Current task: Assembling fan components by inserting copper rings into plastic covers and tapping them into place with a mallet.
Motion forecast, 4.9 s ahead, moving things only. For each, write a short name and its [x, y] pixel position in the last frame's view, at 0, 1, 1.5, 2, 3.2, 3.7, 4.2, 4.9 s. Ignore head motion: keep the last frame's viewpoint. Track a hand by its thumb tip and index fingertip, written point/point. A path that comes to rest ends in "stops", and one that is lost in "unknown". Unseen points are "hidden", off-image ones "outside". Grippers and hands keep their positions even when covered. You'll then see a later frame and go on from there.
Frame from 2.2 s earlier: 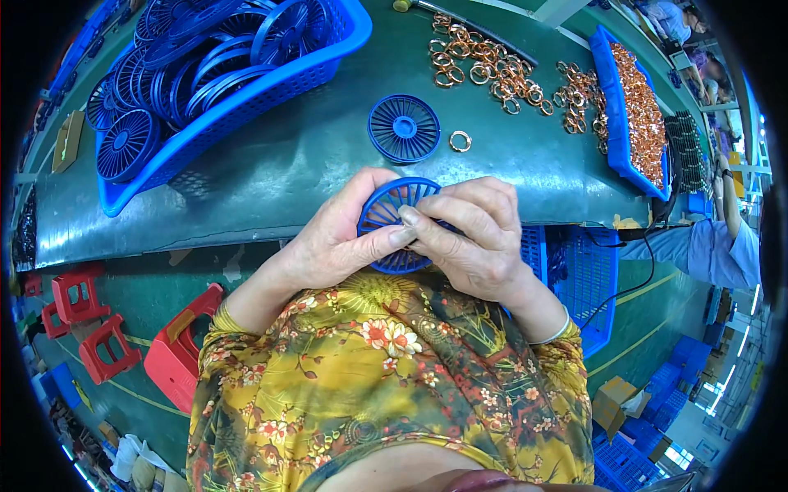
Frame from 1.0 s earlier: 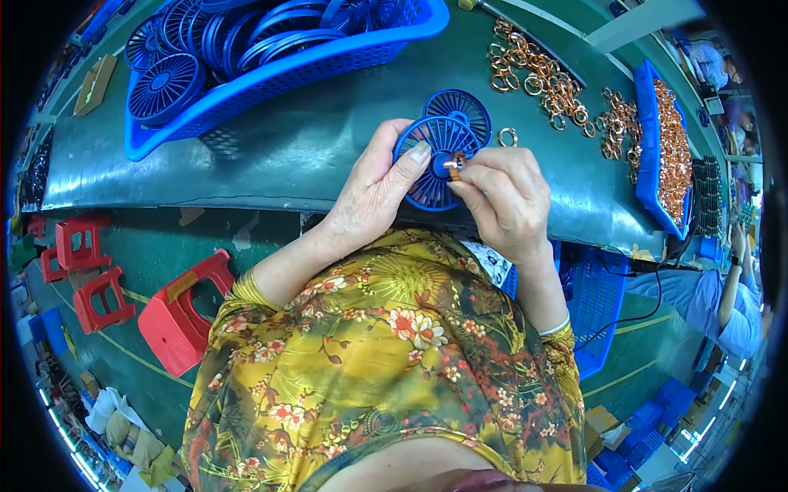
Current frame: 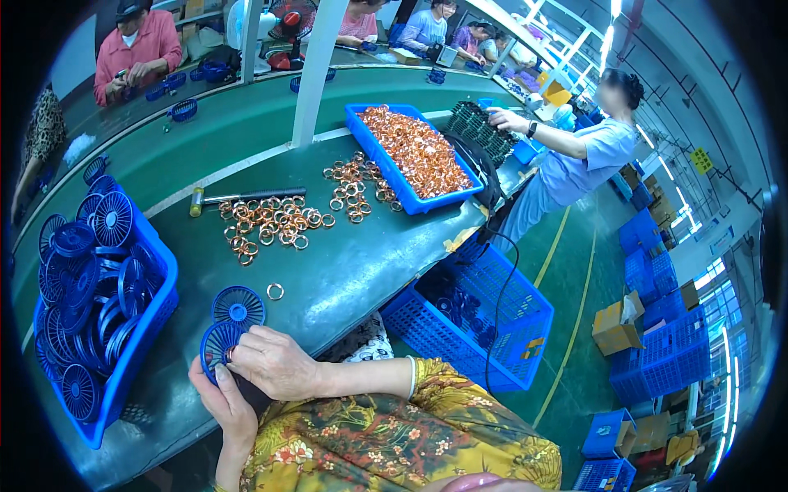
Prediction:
blue round fan cover: [227, 351] [245, 379] [188, 344] [197, 344] stops
blue round fan cover: hidden hidden hidden hidden [242, 311] [249, 331] [286, 345] [256, 335]
copper ring: hidden hidden hidden [318, 242] [251, 314] [252, 333] [295, 353] [263, 337]
loose pile of copper rings: [271, 224] [271, 224] [271, 224] [271, 224] [271, 224] [271, 224] [271, 224] [290, 213]
left hand: [219, 368]/[208, 352] [245, 385]/[224, 363] [201, 363]/[183, 343] [144, 302]/[121, 289] [254, 332]/[234, 322] [247, 343]/[229, 311] [294, 363]/[273, 338] [266, 347]/[246, 333]
right hand: [238, 366]/[247, 365] [250, 375]/[221, 347] [301, 258]/[303, 238] [312, 232]/[323, 234] [258, 325]/[259, 320] [264, 338]/[246, 326] [299, 350]/[290, 312] [211, 242]/[214, 206]

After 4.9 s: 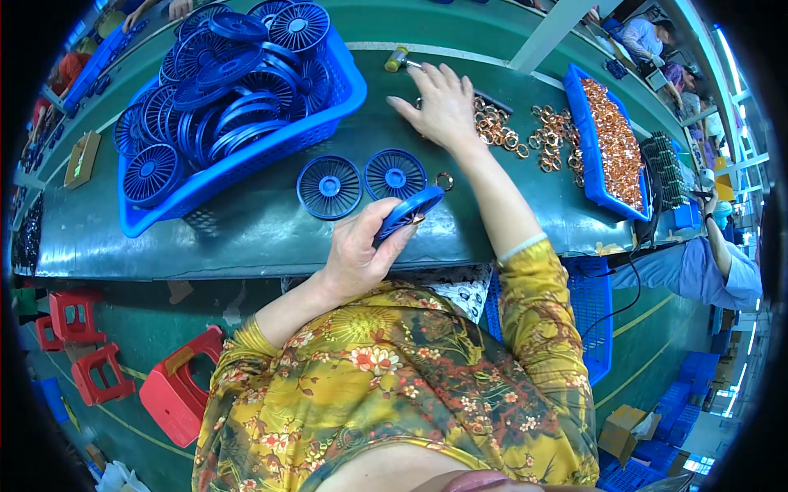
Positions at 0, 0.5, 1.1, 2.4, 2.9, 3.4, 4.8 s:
blue round fan cover: [409, 213] [411, 222] [447, 226] [459, 184] stops
large blue basket of fan covers: [232, 113] [232, 113] [232, 113] [232, 113] [220, 109] [179, 139] [163, 156]
yellow-headed mallet: [449, 81] [449, 81] [449, 81] [449, 81] hidden hidden [432, 76]
loose pile of copper rings: [490, 123] [553, 144] stops
left hand: [410, 230]/[403, 205] [412, 240]/[405, 212] [441, 241]/[445, 219] [135, 182]/[124, 180] [156, 214]/[153, 224] [119, 264]/[131, 266] [145, 250]/[146, 250]
right hand: [397, 102]/[417, 72] [488, 121]/[494, 110] [458, 183]/[465, 179] [462, 72]/[472, 68] outside [201, 33]/[206, 31] [435, 63]/[424, 54]

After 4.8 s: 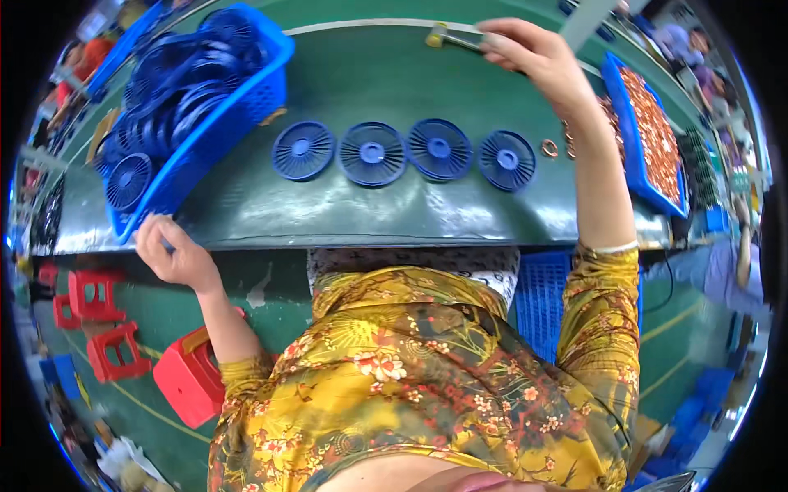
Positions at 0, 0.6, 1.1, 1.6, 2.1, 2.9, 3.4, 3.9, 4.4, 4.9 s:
blue round fan cover: [303, 150] [303, 150] [289, 167] [380, 189] [409, 182] [421, 232] [434, 277] [446, 256] [302, 174] [301, 159]
yellow-headed mallet: [486, 52] [503, 64] stops
copper ring: [549, 149] [555, 153] [517, 178] [427, 219] [419, 189] hidden hidden [449, 271] [310, 174] hidden
left hand: [164, 218]/[165, 218] [330, 177]/[305, 137] [315, 173]/[265, 144] [336, 176]/[351, 183] [410, 218]/[386, 203] [420, 233]/[417, 194] [438, 280]/[438, 233] [440, 276]/[443, 232] [317, 185]/[292, 161] [196, 103]/[191, 94]
right hand: [490, 38]/[477, 30] [550, 158]/[556, 163] [510, 192]/[521, 185] [419, 235]/[438, 227] [415, 198]/[428, 194] [427, 254]/[427, 224] [445, 284]/[435, 266] [453, 264]/[452, 231] [587, 197]/[603, 198] [603, 188]/[606, 195]

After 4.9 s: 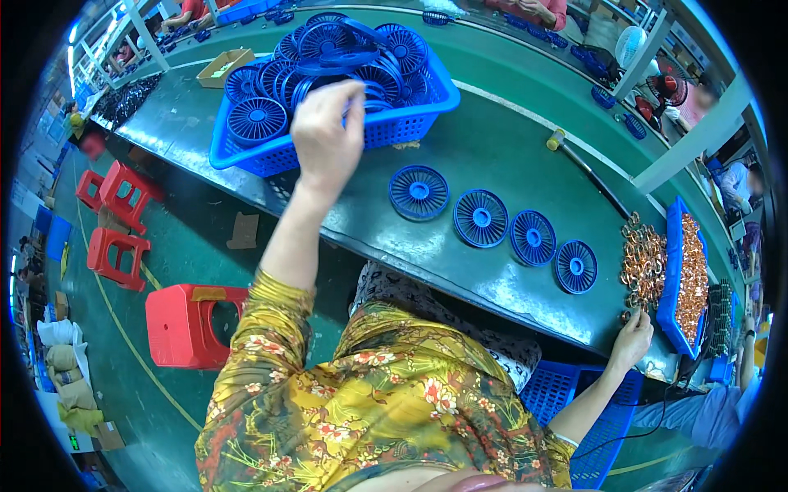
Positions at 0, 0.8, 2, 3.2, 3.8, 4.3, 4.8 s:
blue round fan cover: hidden [486, 130] [507, 310] [375, 177] [378, 185] stops
yellow-headed mallet: [591, 176] [591, 176] [591, 176] [585, 174] [638, 266] [599, 310] [603, 303]
copper ring: [625, 316] [605, 294] [513, 307] hidden hidden hidden hidden
left hand: [363, 98]/[363, 87] [459, 143]/[452, 132] [510, 312]/[514, 282] [370, 189]/[373, 164] [555, 289]/[587, 242] [572, 293]/[594, 230] [538, 262]/[579, 200]
right hand: [636, 310]/[636, 317] [589, 302]/[601, 301] [498, 324]/[513, 302] [597, 195]/[606, 186] [629, 310]/[621, 299] [590, 368]/[602, 346] [597, 355]/[607, 335]

